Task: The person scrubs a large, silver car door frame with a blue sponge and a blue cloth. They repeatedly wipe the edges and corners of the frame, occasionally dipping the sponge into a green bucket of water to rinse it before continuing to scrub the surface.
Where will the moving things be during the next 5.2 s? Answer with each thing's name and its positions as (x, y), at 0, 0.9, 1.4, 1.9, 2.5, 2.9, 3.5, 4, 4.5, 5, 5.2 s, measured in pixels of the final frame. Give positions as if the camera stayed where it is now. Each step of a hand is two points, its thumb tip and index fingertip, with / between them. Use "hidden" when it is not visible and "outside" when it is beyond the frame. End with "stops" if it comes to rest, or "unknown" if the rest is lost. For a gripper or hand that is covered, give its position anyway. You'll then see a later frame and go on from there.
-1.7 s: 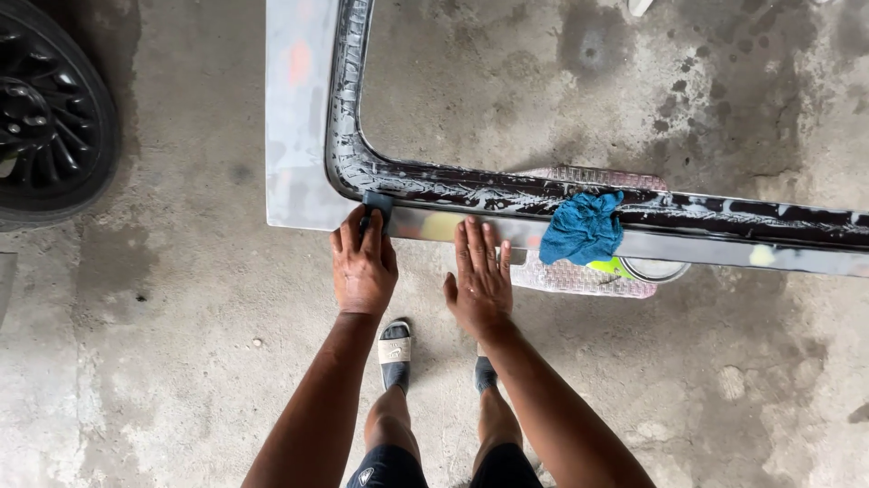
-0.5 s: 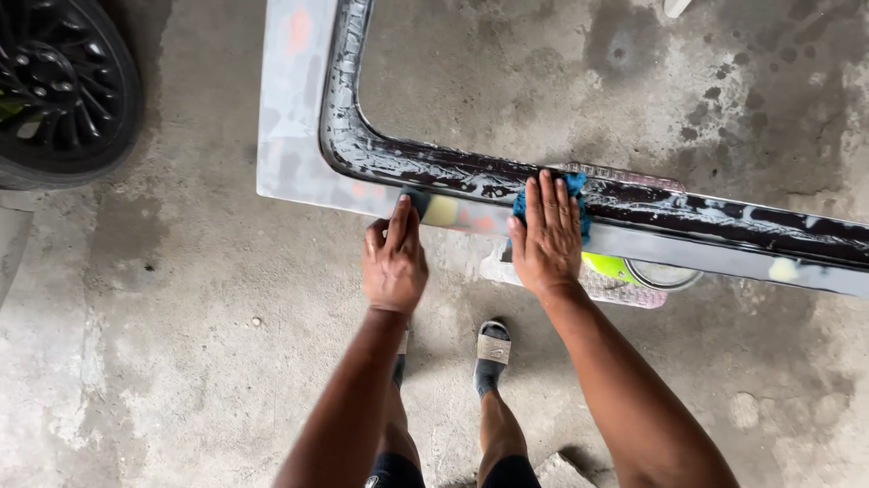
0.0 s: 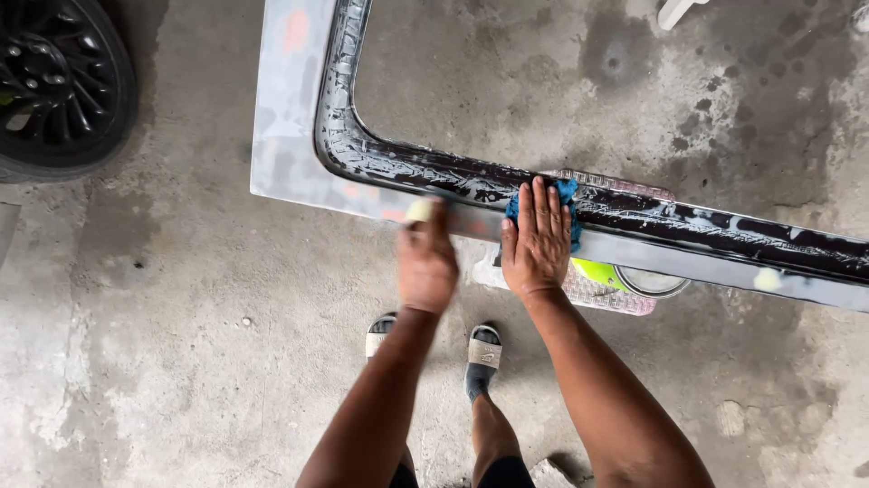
dark blue sanding sponge: (439, 213) (413, 208) (419, 205) (481, 223) (434, 215) (432, 214) (427, 221) (425, 224) (466, 237) (421, 226) (471, 232)
left hand: (438, 241)/(445, 210) (399, 235)/(405, 203) (424, 236)/(423, 208) (452, 245)/(463, 215) (442, 240)/(445, 210) (443, 241)/(440, 213) (423, 254)/(429, 225) (432, 253)/(431, 231) (448, 268)/(455, 249) (425, 257)/(424, 235) (458, 263)/(458, 236)

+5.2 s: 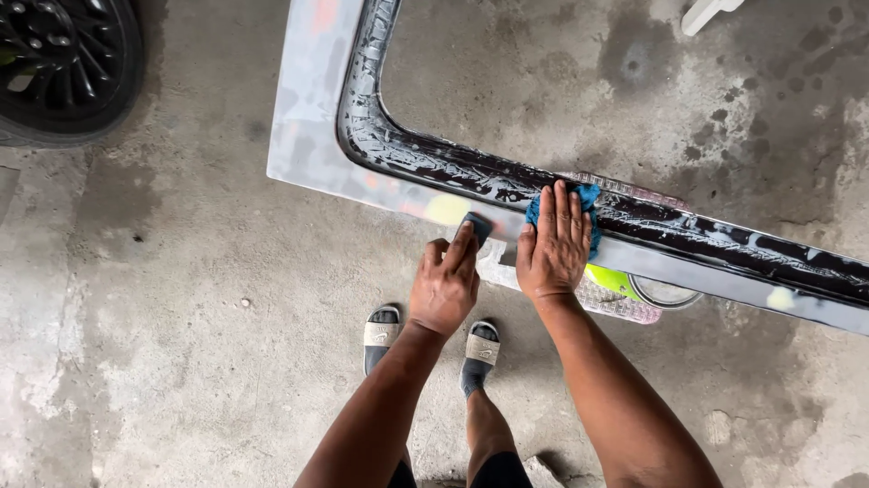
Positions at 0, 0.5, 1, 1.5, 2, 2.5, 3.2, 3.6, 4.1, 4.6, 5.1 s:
dark blue sanding sponge: (474, 229) (450, 219) (414, 206) (484, 229) (480, 219) (422, 198) (464, 201) (366, 186) (427, 218) (509, 239) (577, 252)
blue cloth: (566, 217) (569, 217) (566, 217) (565, 217) (567, 216) (569, 220) (572, 216) (427, 181) (602, 234) (621, 240) (626, 239)
left hand: (457, 260)/(460, 233) (432, 255)/(438, 232) (421, 236)/(421, 226) (461, 255)/(467, 230) (456, 248)/(471, 219) (430, 225)/(437, 195) (448, 228)/(467, 197) (363, 220)/(364, 188) (427, 247)/(431, 213) (497, 270)/(506, 241) (550, 279)/(574, 246)
right hand: (527, 228)/(549, 186) (530, 228)/(552, 188) (531, 228)/(552, 187) (529, 228)/(550, 187) (530, 228)/(552, 187) (534, 230)/(553, 190) (537, 236)/(556, 195) (401, 211)/(409, 166) (575, 248)/(601, 212) (588, 251)/(615, 217) (598, 253)/(618, 219)

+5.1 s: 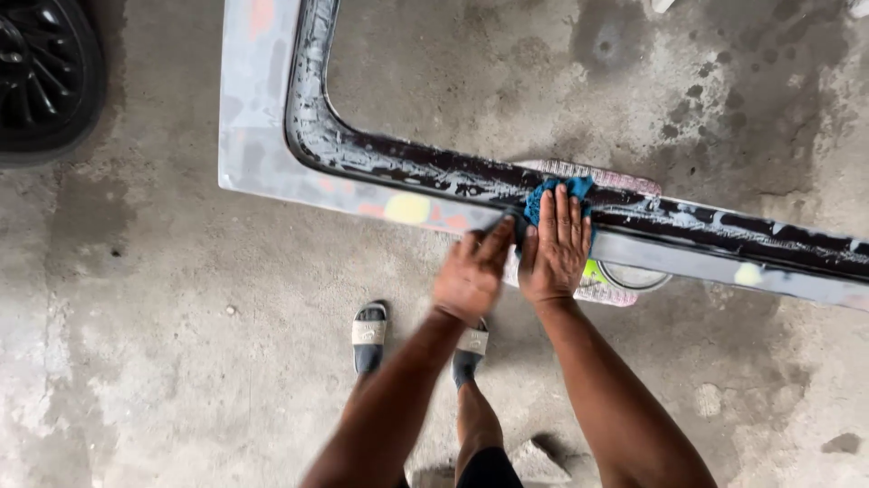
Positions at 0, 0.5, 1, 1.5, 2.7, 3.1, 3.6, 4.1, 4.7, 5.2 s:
dark blue sanding sponge: (512, 228) (461, 196) (405, 203) (291, 193) (404, 218) (401, 229) (455, 244) (393, 225) (445, 228) (430, 213)
blue cloth: (559, 210) (554, 207) (579, 221) (372, 191) (548, 222) (570, 222) (567, 229) (575, 229) stops
left hand: (488, 258)/(507, 222) (442, 228)/(460, 199) (391, 235)/(406, 202) (297, 225)/(284, 192) (400, 245)/(408, 211) (407, 258)/(404, 234) (447, 280)/(448, 248) (398, 254)/(399, 235) (434, 255)/(449, 233) (425, 240)/(421, 207)
right hand: (532, 228)/(550, 191) (528, 232)/(541, 193) (552, 238)/(572, 202) (345, 219)/(352, 171) (513, 248)/(531, 208) (536, 244)/(560, 204) (538, 246)/(561, 206) stops

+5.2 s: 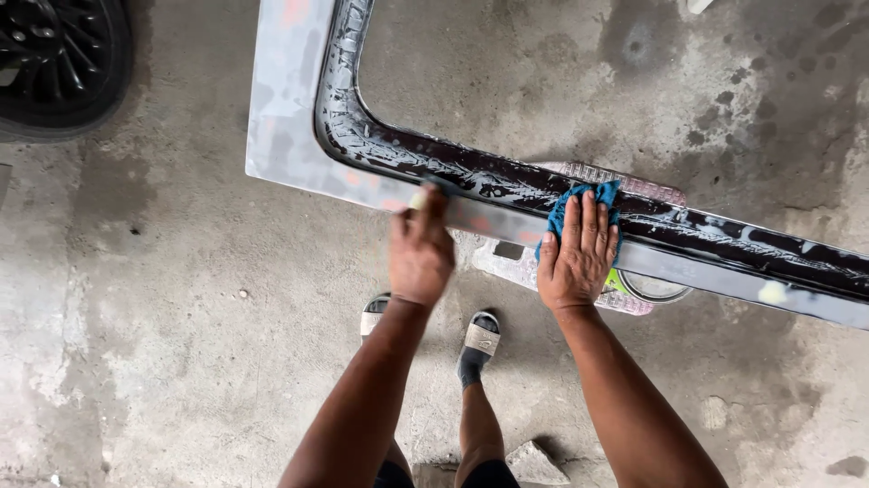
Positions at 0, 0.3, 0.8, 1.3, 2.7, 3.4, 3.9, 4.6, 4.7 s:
dark blue sanding sponge: (434, 195) (396, 173) (420, 178) (561, 240) outside outside outside outside outside
blue cloth: (582, 220) (591, 223) (507, 189) (629, 244) outside outside outside outside outside
left hand: (427, 222)/(425, 188) (398, 203)/(402, 169) (423, 214)/(418, 179) (565, 248)/(563, 225) outside outside outside outside outside
right hand: (549, 236)/(576, 198) (548, 228)/(581, 197) (485, 220)/(483, 183) (658, 237)/(654, 210) outside outside outside outside outside

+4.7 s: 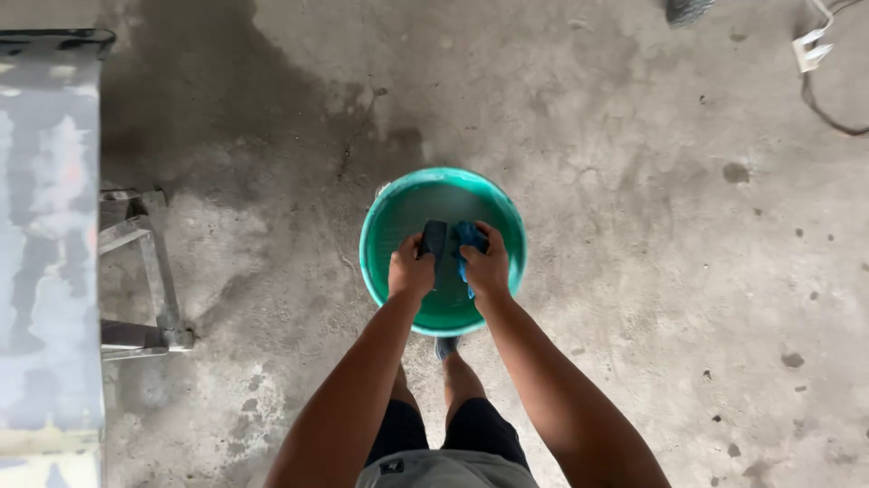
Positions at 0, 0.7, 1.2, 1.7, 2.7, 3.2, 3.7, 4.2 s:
dark blue sanding sponge: (432, 249) hidden hidden hidden (435, 265) (463, 272) (460, 278) (459, 267)
blue cloth: (470, 251) hidden hidden hidden (466, 242) (494, 268) (487, 274) (490, 273)
left hand: (431, 256)/(426, 237) (455, 267)/(449, 272) (452, 259)/(447, 258) (473, 225)/(464, 226) (440, 244)/(437, 243) (465, 271)/(465, 257) (460, 278)/(451, 264) (457, 267)/(459, 255)
right hand: (463, 249)/(473, 224) (451, 230)/(465, 227) (446, 224)/(460, 223) (453, 228)/(474, 218) (468, 244)/(470, 218) (510, 285)/(504, 251) (501, 276)/(501, 248) (503, 280)/(502, 251)

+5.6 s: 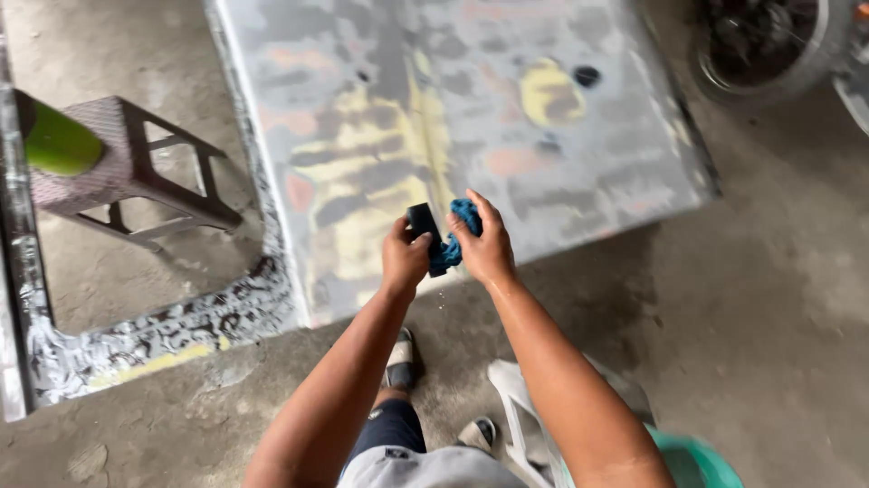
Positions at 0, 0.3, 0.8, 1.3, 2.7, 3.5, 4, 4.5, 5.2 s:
dark blue sanding sponge: (425, 239) (374, 225) (370, 194) (350, 207) (228, 329) (96, 357) (47, 295) (12, 206) outside
blue cloth: (460, 228) (404, 216) (396, 129) (338, 104) (304, 271) (176, 326) (132, 286) (105, 205) (79, 130)
left hand: (429, 236)/(420, 218) (376, 228)/(359, 205) (377, 210)/(368, 189) (355, 231)/(347, 208) (236, 335)/(222, 326) (98, 363)/(88, 348) (50, 304)/(47, 289) (11, 217)/(11, 202) outside
right hand: (450, 215)/(469, 191) (401, 238)/(405, 202) (398, 138)/(390, 106) (342, 125)/(334, 95) (300, 296)/(294, 279) (165, 341)/(174, 323) (117, 322)/(118, 285) (76, 236)/(93, 200) (48, 150)/(68, 120)

